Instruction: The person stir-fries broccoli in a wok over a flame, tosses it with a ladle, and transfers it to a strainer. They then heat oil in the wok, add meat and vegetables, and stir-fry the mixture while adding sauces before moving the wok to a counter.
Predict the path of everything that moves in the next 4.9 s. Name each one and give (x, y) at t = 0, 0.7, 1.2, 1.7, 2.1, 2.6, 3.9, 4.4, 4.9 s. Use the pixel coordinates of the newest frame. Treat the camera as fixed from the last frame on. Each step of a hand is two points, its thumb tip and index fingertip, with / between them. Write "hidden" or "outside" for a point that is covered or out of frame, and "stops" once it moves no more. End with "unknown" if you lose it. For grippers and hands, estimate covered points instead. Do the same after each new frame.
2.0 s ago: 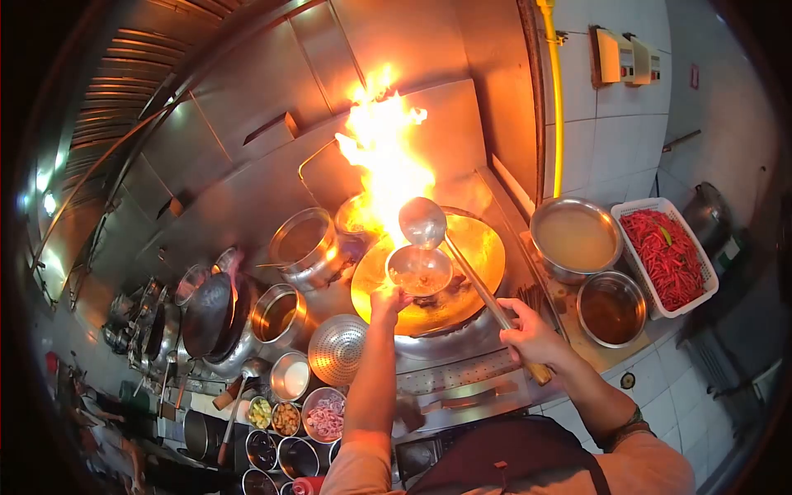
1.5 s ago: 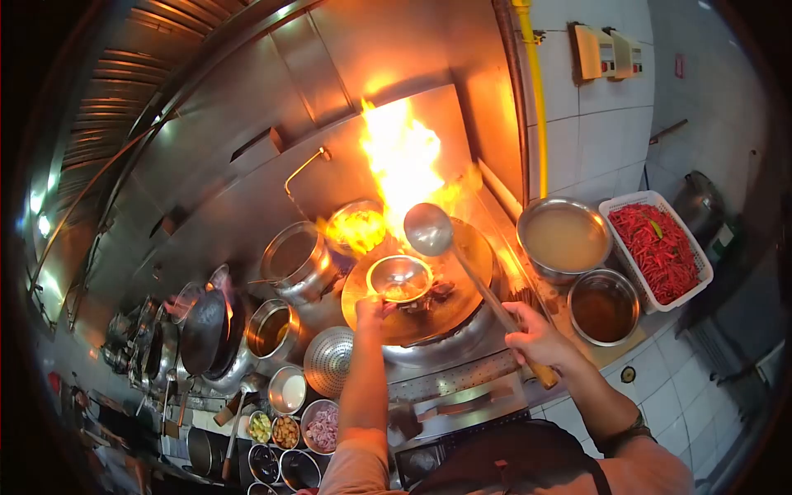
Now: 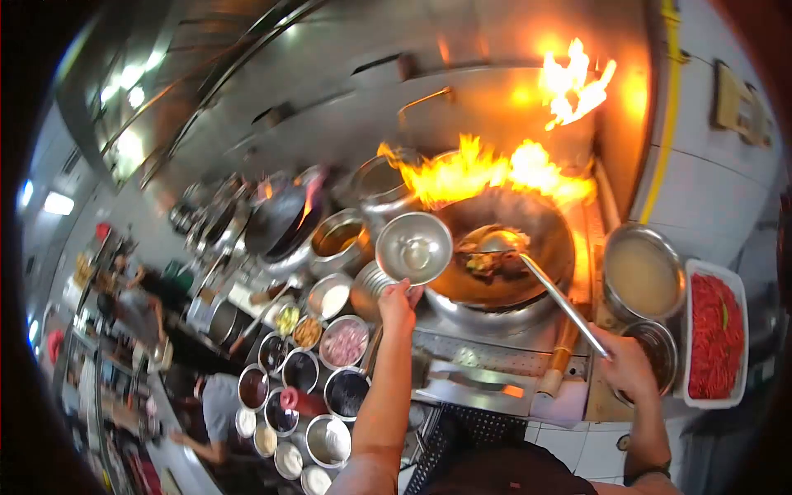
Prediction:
small steel bowl: (413, 247) (223, 471) outside hidden hidden hidden hidden hidden hidden
long steel ladle with wooden grip: (544, 281) (512, 273) (485, 293) (529, 275) (537, 244) (531, 259) (534, 258) (384, 298) (314, 387)
left hand: (406, 277)/(404, 282) (252, 491)/(255, 491) outside (334, 436)/(334, 424) (491, 315)/(480, 311) (486, 308)/(478, 305) (478, 327)/(467, 304) (421, 442)/(411, 432) outside
right hand: (603, 361)/(593, 327) (562, 318)/(545, 294) (518, 335)/(504, 308) (572, 328)/(561, 299) (570, 301)/(564, 270) (589, 310)/(571, 282) (569, 316)/(565, 283) (434, 345)/(421, 325) (365, 422)/(354, 396)

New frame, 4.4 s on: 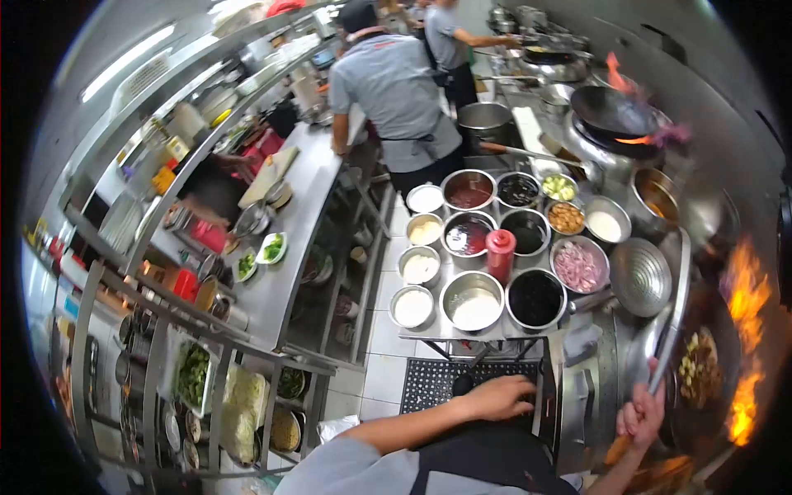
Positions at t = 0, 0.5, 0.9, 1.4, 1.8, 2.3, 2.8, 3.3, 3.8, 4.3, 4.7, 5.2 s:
long steel ladle with wooden grip: (674, 316) (549, 277) (526, 281) (535, 277) (560, 281) (707, 404) (706, 431) (706, 427) (699, 437) (695, 460) (698, 454) (704, 436)
red squeeze bottle: (500, 254) (500, 254) (500, 254) (500, 254) (499, 254) (493, 243) (520, 228) (628, 273) (686, 319) (685, 330) (682, 327) (672, 297)
left hand: (529, 409)/(534, 391) (414, 393)/(411, 388) (370, 416)/(373, 413) (397, 387)/(396, 386) (495, 276)/(480, 247) (519, 262)/(500, 232) (546, 232)/(519, 188) (665, 300)/(676, 263) (695, 360)/(708, 327) (688, 381)/(704, 356) (691, 375)/(702, 353) (709, 303)/(707, 279)
right hand: (649, 391)/(656, 363) (540, 353)/(559, 324) (519, 342)/(536, 318) (520, 337)/(539, 313) (558, 350)/(566, 324) (656, 467)/(679, 446) (664, 481)/(684, 464) (665, 468)/(685, 456) (645, 488)/(667, 473) outside/(658, 490) outside/(663, 485) (659, 479)/(684, 468)

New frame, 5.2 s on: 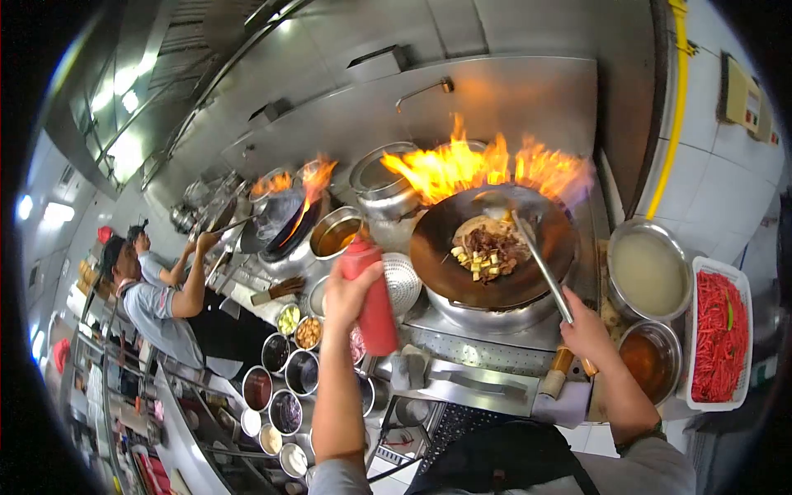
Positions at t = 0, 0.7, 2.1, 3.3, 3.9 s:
long steel ladle with wooden grip: (540, 262) (368, 412) (407, 331) (507, 251) (478, 263)
red squeeze bottle: (369, 297) (263, 404) (306, 402) stops
left hand: (377, 268)/(366, 257) (264, 397)/(242, 397) (296, 416)/(261, 416) (486, 308)/(476, 308) (430, 389)/(420, 362)
right hand: (565, 319)/(566, 287) (429, 467)/(419, 434) (469, 423)/(462, 383) (563, 296)/(547, 266) (512, 330)/(510, 295)

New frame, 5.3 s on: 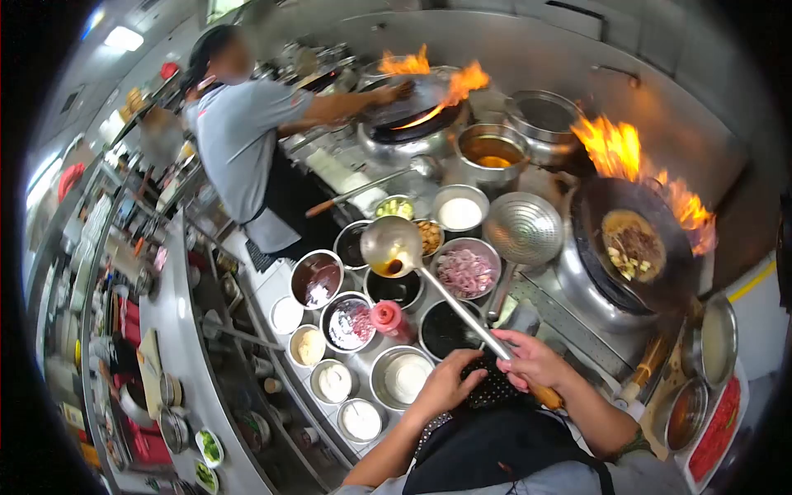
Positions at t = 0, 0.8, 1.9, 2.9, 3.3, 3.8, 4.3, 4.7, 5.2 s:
long steel ladle with wooden grip: (448, 298) (658, 274) (645, 280) (658, 275) (662, 278) (643, 169) (577, 132) (602, 138) (576, 119)
perforated steel strainer: (522, 229) (534, 234) (549, 106) (530, 224) (522, 235) stops
left hand: (484, 373)/(481, 352) (542, 299)/(540, 299) (548, 125)/(542, 115) (520, 283)/(522, 287) (504, 302)/(497, 303) (540, 320)/(529, 294) (540, 325)/(512, 301) (543, 325)/(515, 309) (534, 326)/(515, 310)
right hand: (504, 366)/(492, 334) (678, 334)/(685, 307) (653, 339)/(661, 314) (681, 336)/(683, 310) (679, 337)/(685, 309) (663, 220)/(663, 202) (585, 144)/(589, 145) (615, 156)/(616, 157) (597, 115)/(600, 118)

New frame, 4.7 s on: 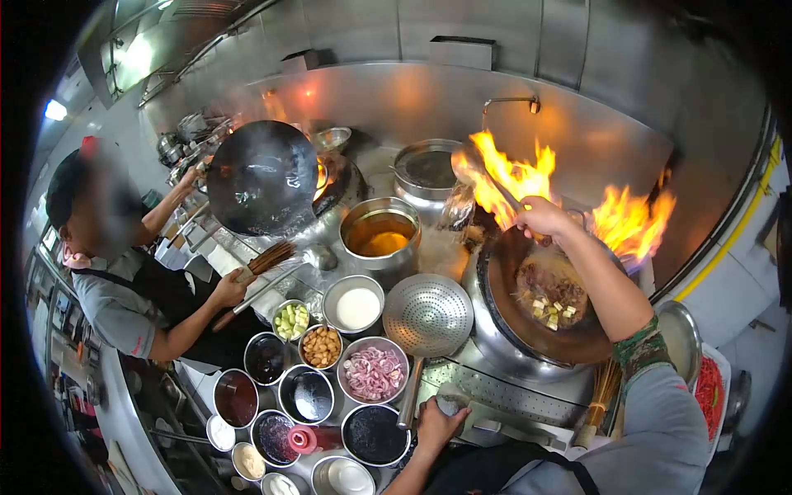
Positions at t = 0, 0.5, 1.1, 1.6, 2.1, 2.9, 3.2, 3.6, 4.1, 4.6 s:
long steel ladle with wooden grip: (501, 189) (468, 172) (622, 200) (685, 298) (678, 343) stops
bamboo wok brush: (600, 402) (600, 402) (600, 402) (600, 402) (600, 402) (516, 398) (496, 390) (571, 422) (603, 407) (624, 414)
folded grey cloth: (448, 407) (446, 405) (438, 405) (439, 406) (445, 409) (539, 452) (504, 478) (457, 431) (459, 411) (459, 410)
left hand: (467, 410)/(435, 398) (459, 410)/(435, 398) (455, 411)/(436, 397) (462, 411)/(442, 400) (457, 412)/(438, 401) (540, 463)/(534, 445) (507, 484)/(501, 466) (461, 434)/(447, 424) (473, 418)/(451, 401) (463, 418)/(443, 398)
right hand: (516, 219)/(517, 219) (489, 171)/(494, 174) (631, 214)/(634, 219) (709, 365)/(712, 341) (644, 424)/(651, 408) (547, 422)/(542, 403) (522, 414)/(519, 401) (604, 440)/(600, 426) (620, 429)/(621, 419) (630, 442)/(630, 430)

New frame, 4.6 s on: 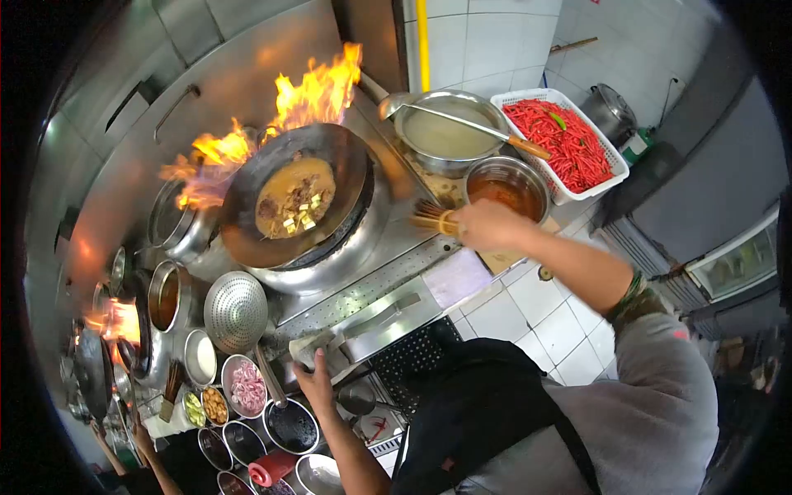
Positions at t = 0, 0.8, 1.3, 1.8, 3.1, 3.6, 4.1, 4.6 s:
long steel ladle with wooden grip: (458, 120) (458, 120) (448, 120) (398, 112) (351, 182) (350, 184) (329, 165) (331, 182)
large black wok: (297, 196) (297, 196) (297, 196) (294, 199) (277, 196) stops
bamboo wok brush: (439, 220) (425, 246) stops
left hand: (319, 356)/(294, 356) (325, 352)/(308, 351) (319, 287)/(287, 271) (323, 240)/(317, 248) (307, 368)/(290, 355) (301, 363)/(284, 348) (308, 339)/(293, 327) (325, 247)/(312, 244)
right hand: (463, 238)/(453, 228) (524, 273)/(527, 255) (504, 147)/(504, 131) (453, 150)/(444, 136) (425, 184)/(390, 168) (434, 198)/(402, 178) (371, 198)/(357, 171) (403, 204)/(381, 179)

